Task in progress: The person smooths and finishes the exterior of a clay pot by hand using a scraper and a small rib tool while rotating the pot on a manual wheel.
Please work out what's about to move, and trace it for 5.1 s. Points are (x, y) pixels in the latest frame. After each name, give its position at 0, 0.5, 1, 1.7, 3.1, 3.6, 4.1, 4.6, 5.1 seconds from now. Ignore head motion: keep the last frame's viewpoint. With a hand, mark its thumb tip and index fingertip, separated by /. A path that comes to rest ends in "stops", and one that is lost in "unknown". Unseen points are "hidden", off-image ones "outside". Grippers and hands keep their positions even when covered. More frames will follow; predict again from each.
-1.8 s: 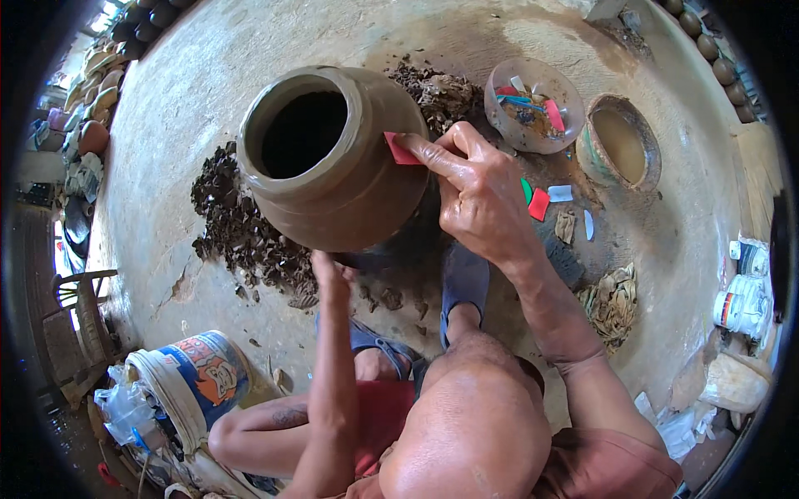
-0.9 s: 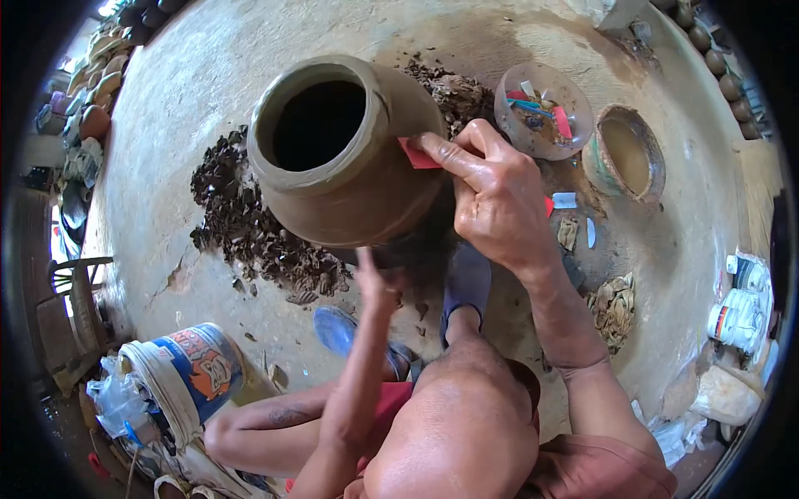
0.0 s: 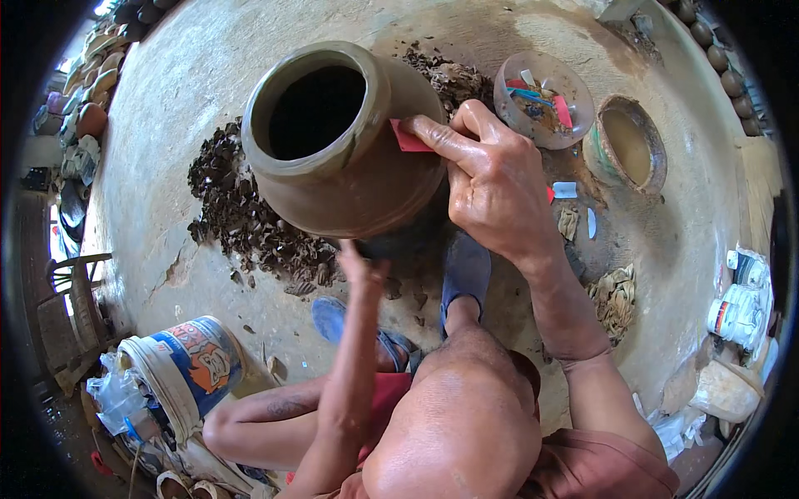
brown clay pot: (343, 141) (337, 142) (329, 144) (332, 145) (331, 143) (329, 149) (329, 147) (321, 150) (324, 151)
black manual pottery wheel: (404, 235) (399, 235) (390, 240) (419, 218) (420, 213) (401, 238) (421, 219) (405, 234) (396, 242)
long red plastic scraper: (409, 136) (405, 131) (394, 147) (436, 85) (437, 85) (414, 165) (431, 84) (422, 183) (409, 151)
left hand: (346, 227)/(373, 227) (346, 236)/(364, 241) (350, 240)/(363, 245) (318, 218)/(328, 214) (319, 224)/(332, 226) (321, 222)/(321, 223) (334, 234)/(348, 231) (367, 235)/(392, 229) (349, 241)/(364, 237)
right hand: (458, 152)/(420, 122) (444, 153)/(408, 123) (447, 168)/(404, 135) (470, 106)/(450, 82) (469, 113)/(439, 83) (458, 174)/(431, 150) (461, 104)/(432, 75) (454, 191)/(442, 162) (441, 179)/(422, 142)

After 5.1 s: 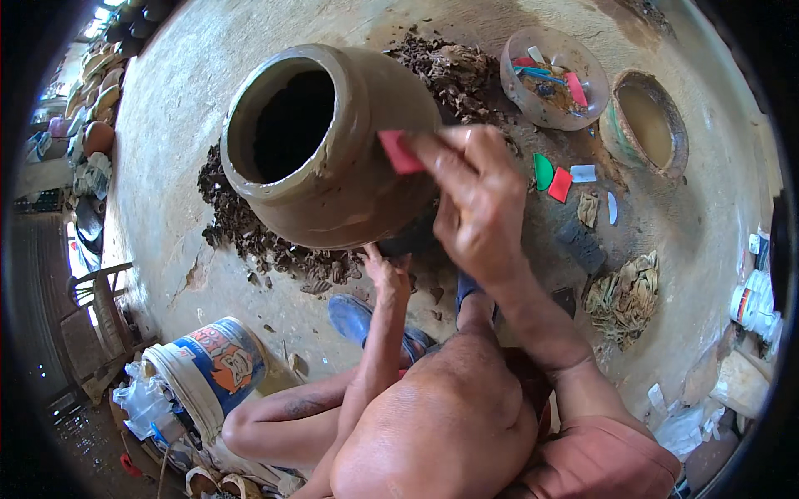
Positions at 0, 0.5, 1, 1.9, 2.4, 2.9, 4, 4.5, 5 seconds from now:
black manual pottery wheel: (411, 235) (434, 198) (450, 157) (429, 214) (419, 223) (437, 148) stops
long red plastic scraper: (402, 151) (411, 50) (383, 228) (435, 137) (417, 168) (407, 189) (403, 190) stops
left hand: (362, 237)/(378, 231) (327, 219)/(333, 212) (325, 214)/(330, 204) (334, 220)/(348, 212) (342, 225)/(363, 218) (332, 225)/(334, 212) (343, 235)/(351, 227) (353, 231)/(364, 223) (356, 239)/(376, 226)
right hand: (440, 178)/(414, 141) (445, 67)/(424, 47) (440, 217)/(411, 188) (462, 147)/(445, 121) (456, 171)/(437, 147) (441, 196)/(429, 175) (442, 198)/(437, 170) (447, 193)/(446, 171) (436, 201)/(435, 176)

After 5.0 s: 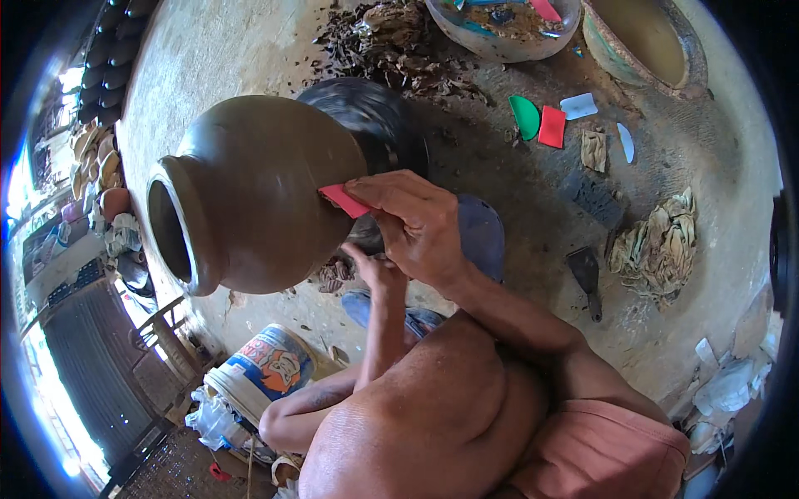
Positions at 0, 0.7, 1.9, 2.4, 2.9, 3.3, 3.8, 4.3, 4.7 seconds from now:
black manual pottery wheel: (382, 140) (394, 141) (391, 159) stops
long red plastic scraper: (345, 200) (363, 199) (429, 51) (378, 27) (385, 17) (423, 29) (496, 153) stops
small curved whitish rib tool: (625, 142) (625, 142) (625, 142) (625, 142) (625, 142) (625, 142) (622, 139) (619, 137) outside
left hand: (349, 237)/(369, 216) (327, 229)/(354, 215) (324, 223)/(323, 215) (335, 229)/(332, 220) (336, 233)/(333, 225) (336, 233)/(333, 225) (335, 234)/(332, 222) (336, 240)/(332, 236) (354, 237)/(343, 224)
right hand: (377, 209)/(357, 190) (391, 208)/(375, 190) (435, 59)/(432, 45) (388, 28)/(392, 28) (390, 17)/(389, 14) (451, 38)/(454, 37) (611, 132)/(612, 119) (617, 131)/(620, 128) outside

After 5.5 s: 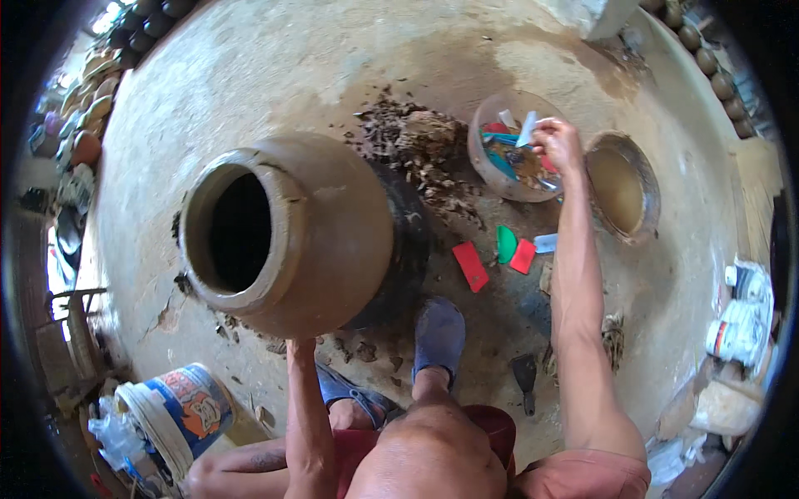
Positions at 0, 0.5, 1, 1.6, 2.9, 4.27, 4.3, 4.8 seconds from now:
brown clay pot: (287, 235) (287, 238) (287, 241) (285, 241) (280, 241) (272, 260) stops
black manual pottery wheel: (404, 249) (403, 257) (402, 277) (387, 296) (334, 338) (314, 360) stops
small curved whitish rib tool: (527, 128) (299, 153) (313, 187) (290, 214) (277, 286) (294, 322) (295, 322) (312, 318)
left hand: (287, 303)/(287, 296) (266, 281)/(277, 275) (311, 304)/(328, 300) (311, 303)/(325, 299) (294, 289)/(295, 284) (311, 294)/(307, 295) stops
right hand: (530, 132)/(528, 126) (349, 133)/(315, 133) (383, 156)/(328, 160) (377, 186)/(327, 183) (378, 254)/(330, 240) (381, 284)/(338, 276) (382, 283)/(340, 276) (393, 287)/(356, 282)

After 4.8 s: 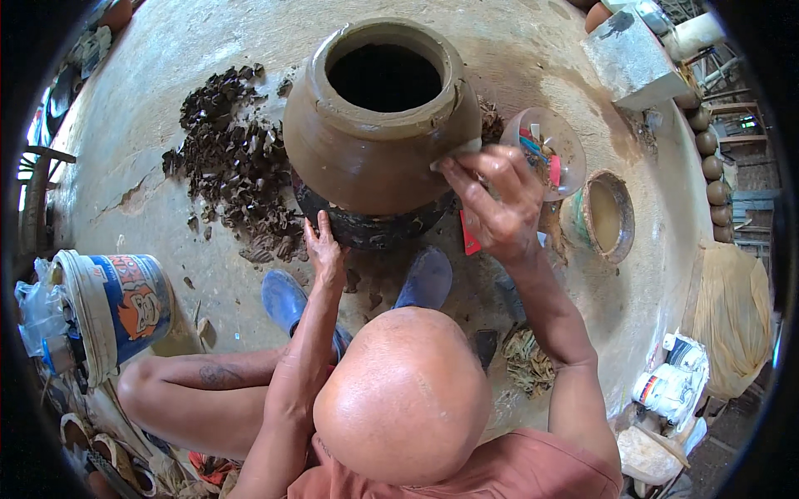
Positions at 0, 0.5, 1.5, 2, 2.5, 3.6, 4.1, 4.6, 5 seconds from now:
brown clay pot: (382, 117) (388, 114) (393, 120) (400, 113) (401, 113) (396, 112) (390, 110) (397, 116) (431, 117)
black manual pottery wheel: (373, 226) (397, 225) (408, 221) (418, 216) (420, 214) (406, 219) (422, 214) (422, 217) (495, 158)
small curved whitish rib tool: (452, 155) (483, 102) (454, 144) (459, 135) (459, 122) (420, 145) (460, 126) (444, 152) (454, 163)
left hand: (323, 212)/(308, 218) (296, 187)/(308, 189) (320, 204)/(340, 209) (311, 202)/(327, 208) (302, 209)/(314, 209) (346, 225)/(352, 224) (304, 198)/(312, 195) (310, 212)/(324, 216) (306, 197)/(318, 195)
right hand: (466, 187)/(449, 166) (498, 112)/(487, 94) (481, 164)/(470, 143) (479, 160)/(471, 133) (470, 155)/(460, 121) (439, 182)/(430, 140) (477, 162)/(479, 132) (460, 182)/(461, 156) (462, 185)/(466, 163)

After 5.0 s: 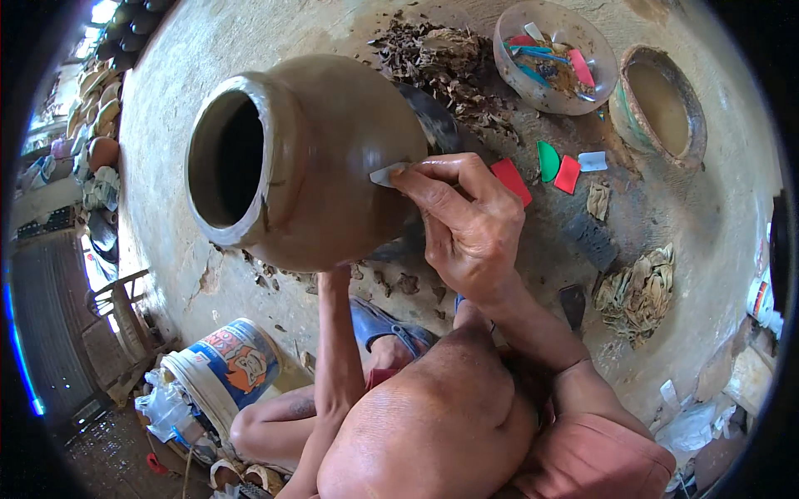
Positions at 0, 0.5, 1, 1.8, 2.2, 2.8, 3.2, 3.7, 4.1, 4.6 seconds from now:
brown clay pot: (307, 163) (279, 180) (288, 180) (298, 174) (286, 181) (298, 168) (271, 180) (271, 181) (289, 165) (279, 175)
black manual pottery wheel: (437, 135) (407, 136) (409, 122) (434, 149) (407, 215) (421, 128) (399, 134) (405, 146) (424, 145) (416, 147)
small curved whitish rib tool: (386, 176) (369, 168) (371, 149) (363, 204) (378, 114) (405, 151) (380, 171) (390, 180) (411, 178) (404, 182)
left hand: (326, 228)/(343, 215) (315, 227)/(333, 215) (337, 240)/(349, 225) (319, 223)/(334, 216) (300, 238)/(314, 227) (339, 236)/(356, 222) (321, 233)/(340, 222) (318, 233)/(330, 216) (336, 227)/(357, 213) (338, 230)/(356, 220)
right hand: (417, 191)/(394, 173) (409, 190)/(391, 163) (414, 165)/(394, 145) (407, 218)/(379, 201) (413, 121)/(395, 105) (429, 160)/(418, 141) (416, 182)/(411, 163) (419, 201)/(407, 180) (434, 193)/(422, 179) (433, 197)/(422, 180)

